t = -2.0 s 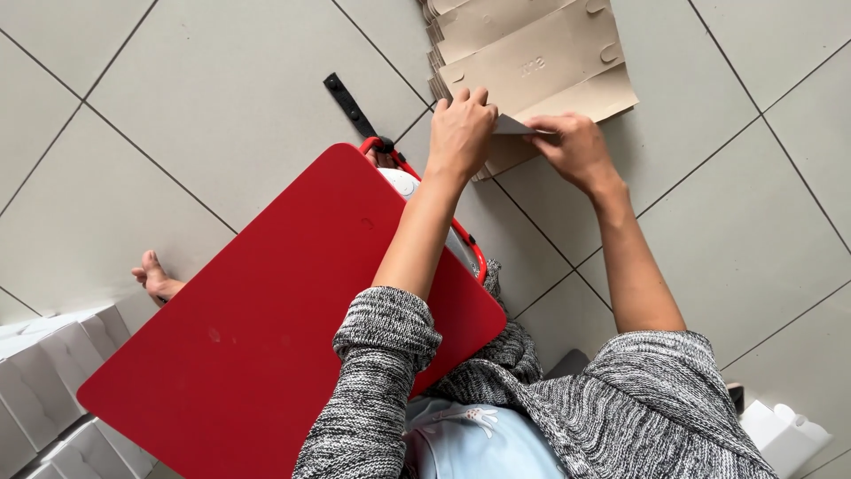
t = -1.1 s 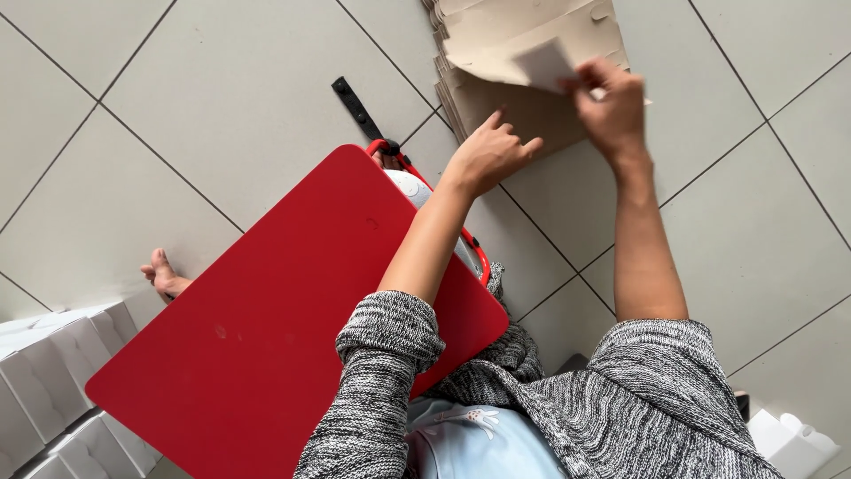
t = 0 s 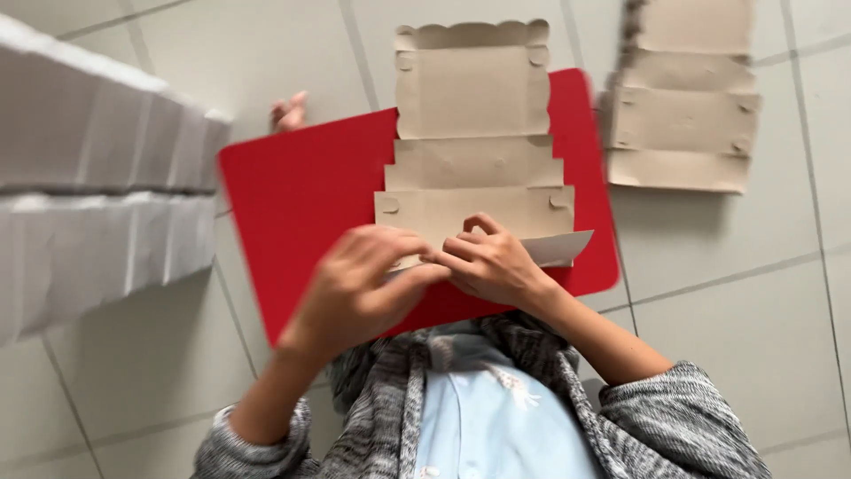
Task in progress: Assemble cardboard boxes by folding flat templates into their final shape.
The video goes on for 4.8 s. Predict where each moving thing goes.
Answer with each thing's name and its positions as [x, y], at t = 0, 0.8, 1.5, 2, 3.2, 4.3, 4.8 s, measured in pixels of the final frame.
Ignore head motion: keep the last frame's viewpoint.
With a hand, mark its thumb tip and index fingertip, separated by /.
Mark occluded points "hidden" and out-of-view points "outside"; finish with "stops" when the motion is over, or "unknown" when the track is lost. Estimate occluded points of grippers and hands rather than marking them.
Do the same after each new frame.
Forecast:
white and brown cardboard box template: [473, 157] [436, 166] [451, 211] [448, 174] [448, 188] [374, 174] [349, 189]
left hand: [435, 274]/[438, 267] [443, 308]/[439, 242] [394, 287]/[393, 283] [440, 183]/[423, 132] [463, 164]/[465, 120] [459, 225]/[426, 180] [421, 204]/[413, 196]
right hand: [445, 259]/[425, 250] [484, 235]/[487, 200] [529, 275]/[522, 274] [444, 191]/[438, 146] [458, 166]/[461, 125] [467, 197]/[465, 200] [435, 215]/[449, 217]

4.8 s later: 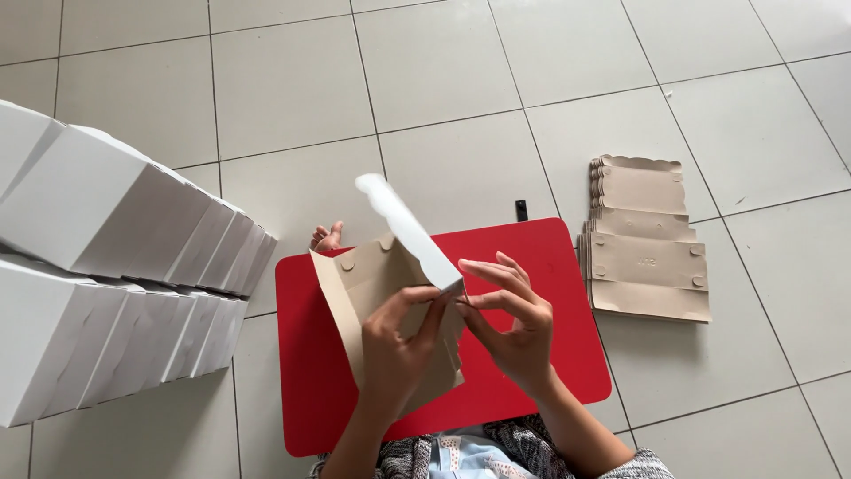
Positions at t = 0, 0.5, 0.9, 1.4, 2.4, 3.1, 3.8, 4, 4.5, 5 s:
white and brown cardboard box template: [396, 286] [392, 283] [390, 275] [382, 271] [429, 279] [424, 284] [424, 284] [415, 285] [427, 253] [424, 256]
left hand: [446, 300]/[441, 294] [454, 299]/[453, 291] [444, 292]/[443, 287] [437, 297]/[438, 281] [408, 337]/[427, 289] [438, 327]/[437, 280] [455, 352]/[458, 302] [448, 350]/[473, 327] [414, 304]/[423, 278] [457, 316]/[459, 296]
right hand: [457, 307]/[468, 309] [461, 291]/[470, 305] [451, 298]/[458, 302] [451, 299]/[449, 294] [456, 297]/[456, 292] [448, 289]/[452, 288] [459, 317]/[433, 291] [467, 338]/[459, 342] [408, 378]/[409, 353] [536, 236]/[545, 216]

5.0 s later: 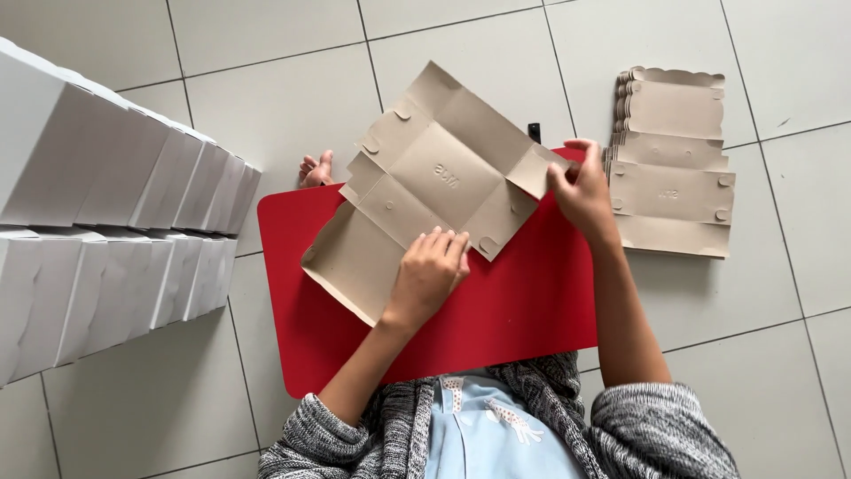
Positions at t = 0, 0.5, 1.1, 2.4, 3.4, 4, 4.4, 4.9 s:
white and brown cardboard box template: [425, 193] [389, 217] [367, 224] [392, 218] [391, 219] [380, 216] [391, 197] [388, 201]
left hand: [463, 259]/[465, 237] [454, 251]/[450, 223] [413, 266]/[407, 284] [448, 270]/[452, 265] [455, 272]/[448, 251] [423, 270]/[431, 248] [416, 258]/[414, 230] [427, 261]/[436, 250]
right hand: [553, 169]/[566, 145] [452, 269]/[459, 251] [467, 259]/[475, 254] [463, 262]/[465, 270] [443, 270]/[461, 255] [453, 255]/[463, 259] [447, 262]/[447, 262] [444, 267]/[449, 271]

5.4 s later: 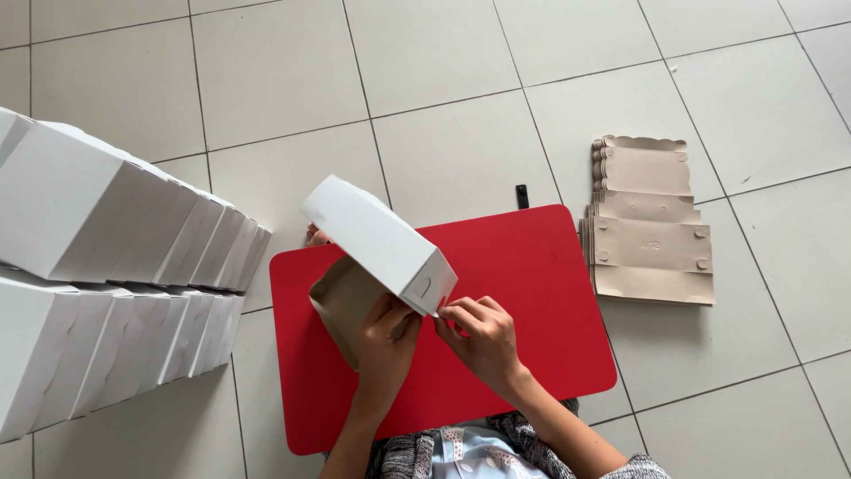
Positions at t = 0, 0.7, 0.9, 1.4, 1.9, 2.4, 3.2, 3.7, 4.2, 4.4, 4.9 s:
white and brown cardboard box template: [379, 259] [377, 260] [382, 259] [375, 259] [424, 293] [427, 290] [423, 281] [414, 287] [407, 293] [403, 294] [400, 297]
left hand: [420, 309]/[425, 305] [427, 312]/[426, 304] [419, 311]/[418, 291] [403, 314]/[418, 316] [474, 378]/[479, 316] [449, 313]/[444, 327] [393, 250]/[407, 255] [416, 272]/[430, 271] [415, 293]/[417, 273] [409, 295]/[411, 275] [402, 286]/[413, 288]
right hand: [438, 312]/[443, 321] [437, 311]/[443, 312] [435, 319]/[434, 314] [475, 283]/[460, 276] [511, 317]/[485, 246] [505, 266]/[481, 248] [482, 264]/[477, 291] [475, 295]/[439, 263] [421, 298]/[415, 273] [414, 298]/[414, 278] [407, 290]/[423, 273]

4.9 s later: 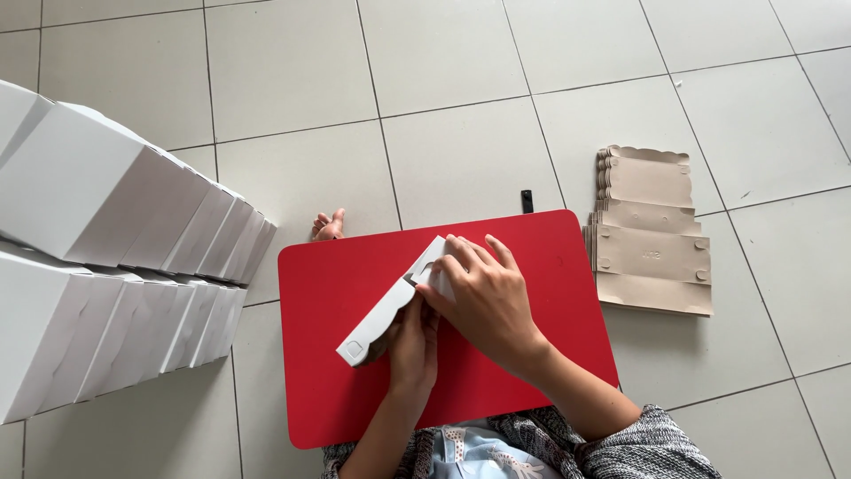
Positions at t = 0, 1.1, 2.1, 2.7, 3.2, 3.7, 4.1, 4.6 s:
white and brown cardboard box template: [415, 293] [392, 282] [386, 270] [380, 285] [382, 270] [406, 275] stops
left hand: [417, 283]/[428, 285] [406, 302]/[404, 286] [408, 309]/[396, 288] [419, 313]/[400, 302] [422, 311]/[420, 288] [451, 310]/[441, 283] [436, 302]/[436, 285] [434, 287]/[437, 281]
right hand: [423, 287]/[439, 271] [427, 272]/[426, 269] [436, 287]/[431, 279] [437, 285]/[434, 278] [422, 292]/[445, 256] [436, 282]/[466, 228] [428, 298]/[432, 255] [449, 288]/[453, 277]

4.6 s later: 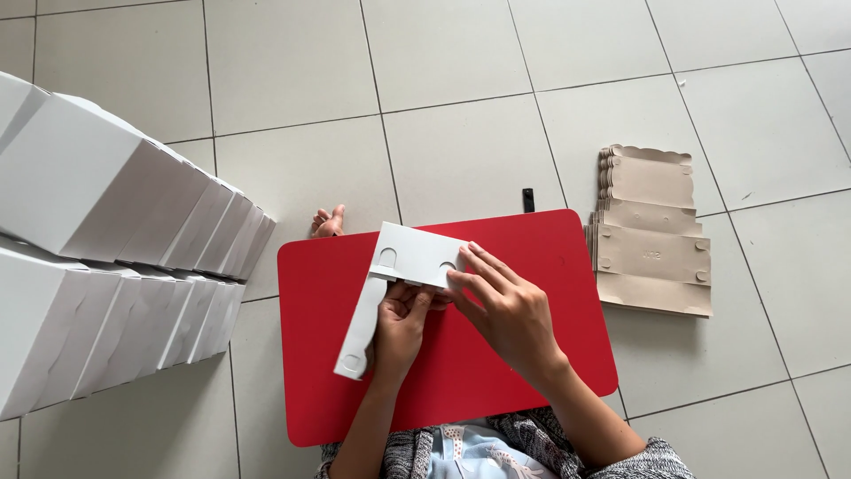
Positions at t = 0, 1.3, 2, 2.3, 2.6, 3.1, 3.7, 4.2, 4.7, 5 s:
white and brown cardboard box template: [403, 277] [400, 268] [397, 267] [390, 265] [400, 267] [410, 267] [412, 264] [421, 276] [441, 315] [458, 295]
left hand: [433, 287]/[436, 281] [441, 286]/[440, 272] [434, 286]/[442, 280] [423, 281]/[435, 273] [429, 281]/[446, 294] [436, 289]/[439, 286] [455, 299]/[446, 281] [436, 334]/[421, 275] [371, 295]/[397, 286] [452, 301]/[413, 223]
right hand: [449, 289]/[452, 278] [437, 280]/[444, 282] [430, 282]/[435, 285] [427, 294]/[429, 286] [433, 298]/[431, 293] [420, 325]/[441, 271] [427, 309]/[435, 272] [455, 294]/[481, 254] [487, 264]/[491, 241] [465, 290]/[478, 226]

